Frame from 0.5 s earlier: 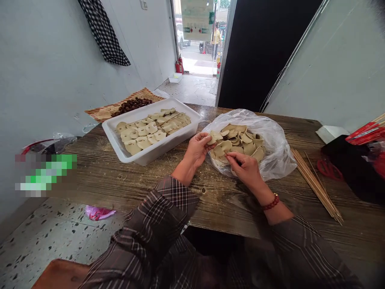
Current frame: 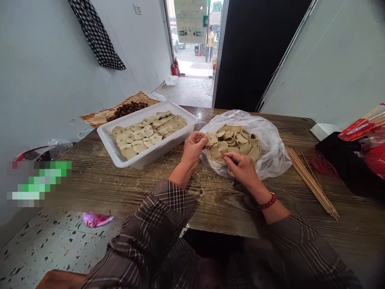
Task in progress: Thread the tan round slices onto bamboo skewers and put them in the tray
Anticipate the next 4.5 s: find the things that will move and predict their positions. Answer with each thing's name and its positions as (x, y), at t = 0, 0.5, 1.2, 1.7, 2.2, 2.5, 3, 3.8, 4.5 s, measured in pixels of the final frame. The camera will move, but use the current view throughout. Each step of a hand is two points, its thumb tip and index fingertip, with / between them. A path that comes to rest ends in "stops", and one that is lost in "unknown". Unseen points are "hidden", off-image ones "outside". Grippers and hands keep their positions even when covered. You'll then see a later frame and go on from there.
bamboo skewer with tan slices: (218, 149) (219, 148) (216, 147) (213, 143) (216, 144) (219, 145) (241, 132) (235, 135) (220, 147)
tan round slice: (211, 139) (215, 140) (212, 140) (212, 137) (212, 137) (217, 140) (240, 128) (233, 131) (217, 144)
tan round slice: hidden hidden hidden hidden hidden hidden hidden (214, 138) (204, 136)
left hand: (211, 138)/(206, 137) (214, 141)/(210, 141) (206, 132)/(209, 136) (209, 136)/(209, 133) (214, 138)/(212, 134) (221, 143)/(220, 139) (214, 140)/(215, 138) (222, 150)/(224, 152) (203, 134)/(200, 134)
right hand: (224, 157)/(220, 159) (225, 157)/(221, 160) (222, 156)/(219, 160) (221, 157)/(218, 160) (222, 158)/(220, 162) (224, 157)/(223, 162) (243, 144)/(240, 148) (239, 145)/(236, 151) (227, 156)/(226, 162)

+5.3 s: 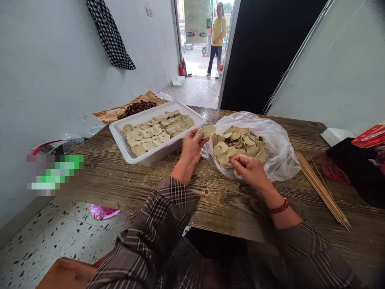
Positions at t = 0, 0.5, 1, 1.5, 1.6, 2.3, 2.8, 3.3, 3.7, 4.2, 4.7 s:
tan round slice: (208, 131) (208, 132) (209, 133) (211, 134) (210, 136) (210, 135) (212, 136) (215, 134) (222, 137) (220, 140) (218, 139)
left hand: (203, 133)/(200, 131) (204, 133)/(200, 132) (208, 134)/(204, 133) (209, 136)/(205, 135) (208, 136)/(205, 134) (207, 135)/(204, 135) (210, 135)/(205, 135) (214, 137)/(208, 136) (220, 141)/(214, 139) (218, 137)/(219, 138) (217, 137)/(216, 136)

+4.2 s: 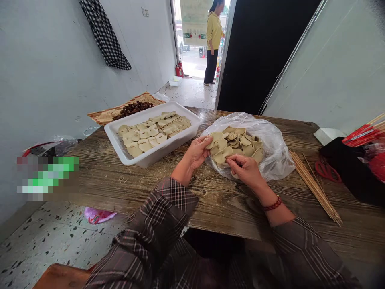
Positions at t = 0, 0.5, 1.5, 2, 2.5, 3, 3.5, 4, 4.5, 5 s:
bamboo skewer with tan slices: (220, 150) (219, 148) (250, 130) (245, 130) (238, 134) (220, 147) stops
tan round slice: (220, 148) (218, 146) (250, 128) (244, 129) (238, 132) (220, 145) stops
tan round slice: (217, 140) (215, 139) (248, 121) (244, 122) (236, 125) (216, 140) (212, 144) (214, 143) stops
tan round slice: hidden hidden hidden (217, 139) (213, 142) (204, 135) (204, 131) stops
left hand: (215, 138)/(216, 138) (213, 137)/(213, 136) (216, 141)/(217, 140) (225, 154)/(225, 155) (208, 137)/(207, 138) (203, 135)/(198, 135) (200, 133)/(197, 132) (201, 133)/(196, 131) (204, 134)/(200, 134) (204, 135)/(201, 132)
right hand: (227, 160)/(226, 166) (227, 159)/(226, 165) (252, 143)/(247, 145) (249, 144)/(243, 147) (244, 149)/(239, 150) (229, 160)/(226, 164) (227, 162)/(225, 167) (228, 161)/(226, 166) stops

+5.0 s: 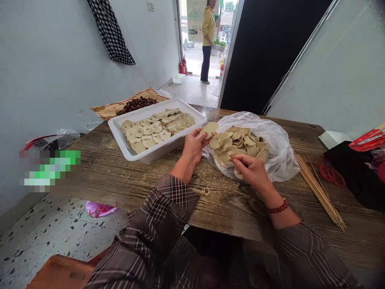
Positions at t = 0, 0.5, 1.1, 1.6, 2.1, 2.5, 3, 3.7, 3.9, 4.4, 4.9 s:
left hand: (208, 133)/(206, 129) (208, 131)/(206, 130) (210, 132)/(207, 131) (212, 134)/(208, 133) (213, 134)/(209, 135) (212, 131)/(210, 133) (215, 134)/(214, 132) (215, 131)/(218, 129) (219, 136)/(221, 132) (221, 140)/(221, 137) (216, 130)/(221, 129)

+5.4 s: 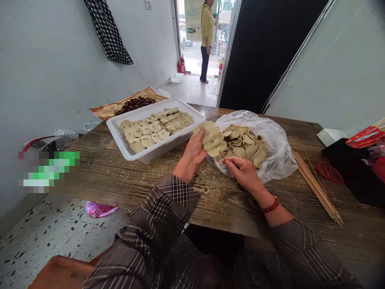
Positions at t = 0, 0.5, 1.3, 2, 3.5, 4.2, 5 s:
bamboo skewer with tan slices: (212, 140) (214, 140) (221, 135) (221, 135) (153, 121) (144, 123) (140, 118)
tan round slice: (214, 143) (216, 143) (223, 138) (224, 139) (153, 119) hidden hidden
tan round slice: (210, 136) (213, 137) (220, 132) (219, 133) (145, 122) hidden hidden
tan round slice: (205, 128) (207, 129) (215, 124) (215, 125) (136, 124) hidden hidden
left hand: (205, 124)/(212, 122) (210, 127)/(213, 125) (223, 135)/(224, 132) (224, 139)/(225, 136) unknown
right hand: (225, 161)/(222, 165) (226, 160)/(223, 165) (231, 155)/(226, 159) (231, 156)/(226, 159) (169, 116)/(169, 121) (152, 107)/(150, 107) unknown

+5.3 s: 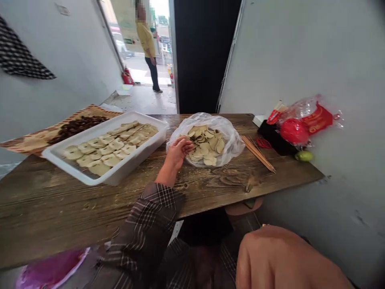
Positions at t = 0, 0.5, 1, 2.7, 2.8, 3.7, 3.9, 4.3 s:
bare bamboo skewer: hidden hidden (257, 150) (227, 119) stops
left hand: (186, 139)/(186, 138) (185, 137)/(186, 136) (185, 138)/(186, 136) (195, 134)/(194, 131) (197, 135)/(195, 132) (196, 150)/(197, 146) (196, 150)/(200, 143) (196, 149)/(197, 148)

